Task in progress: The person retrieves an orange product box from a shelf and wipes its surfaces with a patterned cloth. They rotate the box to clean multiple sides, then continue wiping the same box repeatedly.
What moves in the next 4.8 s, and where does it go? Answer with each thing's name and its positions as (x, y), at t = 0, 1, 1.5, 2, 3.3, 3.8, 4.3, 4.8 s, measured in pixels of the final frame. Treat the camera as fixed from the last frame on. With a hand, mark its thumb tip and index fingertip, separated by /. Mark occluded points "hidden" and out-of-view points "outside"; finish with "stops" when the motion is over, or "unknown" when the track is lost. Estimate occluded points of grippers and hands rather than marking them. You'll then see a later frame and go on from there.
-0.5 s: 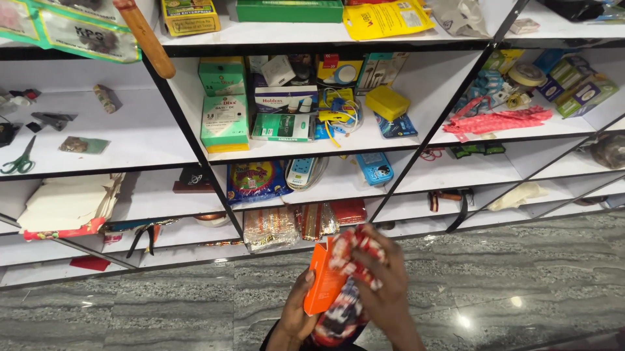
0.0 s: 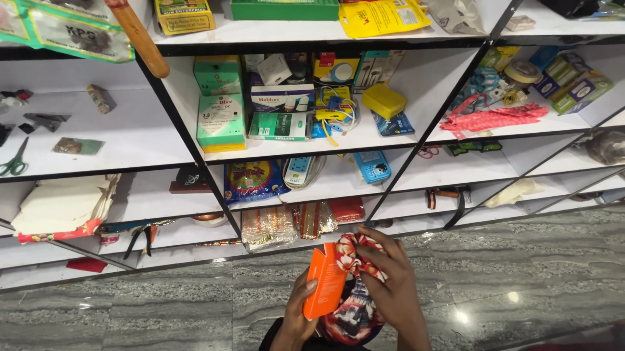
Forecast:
orange product box: (325, 282) (320, 268) (319, 259) (314, 264) (326, 271) (324, 267) (324, 272) (317, 270)
red and white patterned cloth: (357, 285) (343, 282) (344, 293) (343, 298) (358, 281) (354, 279) (355, 273) (353, 284)
left hand: (313, 281)/(329, 261) (305, 271)/(318, 256) (300, 264)/(318, 253) (294, 269)/(311, 258) (309, 271)/(318, 262) (308, 265)/(322, 254) (307, 271)/(319, 260) (298, 273)/(314, 262)
right hand: (366, 274)/(356, 249) (346, 282)/(334, 264) (348, 306)/(326, 291) (344, 317)/(321, 300) (359, 285)/(339, 255) (356, 283)/(332, 257) (362, 278)/(336, 256) (351, 288)/(329, 289)

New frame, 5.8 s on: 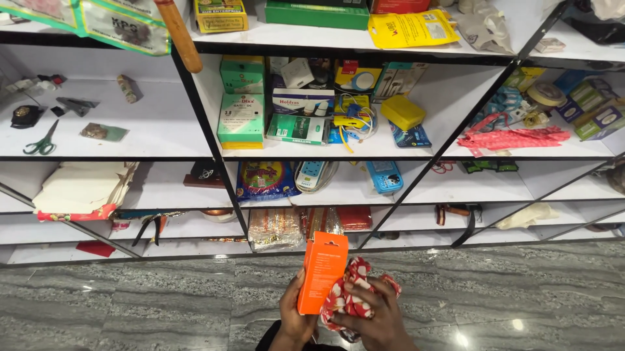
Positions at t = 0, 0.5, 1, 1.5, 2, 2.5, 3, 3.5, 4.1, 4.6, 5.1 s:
orange product box: (322, 273) (326, 271) (326, 266) (332, 281) (337, 287) (332, 283) (327, 274) (332, 277) (328, 273) stops
red and white patterned cloth: (352, 296) (355, 288) (354, 293) (364, 279) (365, 282) (364, 276) (360, 281) (361, 279) (365, 282) (364, 280) (361, 291)
left hand: (298, 276)/(315, 261) (302, 274)/(320, 257) (307, 272)/(324, 257) (320, 280)/(336, 257) (330, 287)/(345, 268) (322, 282)/(337, 257) (315, 276)/(326, 252) (321, 274)/(335, 255) (308, 273)/(328, 261) (313, 287)/(317, 269) (309, 273)/(330, 262)
right hand: (344, 320)/(337, 318) (346, 301)/(342, 294) (350, 307)/(335, 302) (369, 285)/(350, 266) (380, 277)/(366, 246) (373, 283)/(360, 256) (355, 293)/(337, 282) (369, 283)/(346, 264) (375, 279)/(355, 267) (370, 282)/(352, 274) (364, 304)/(335, 301)

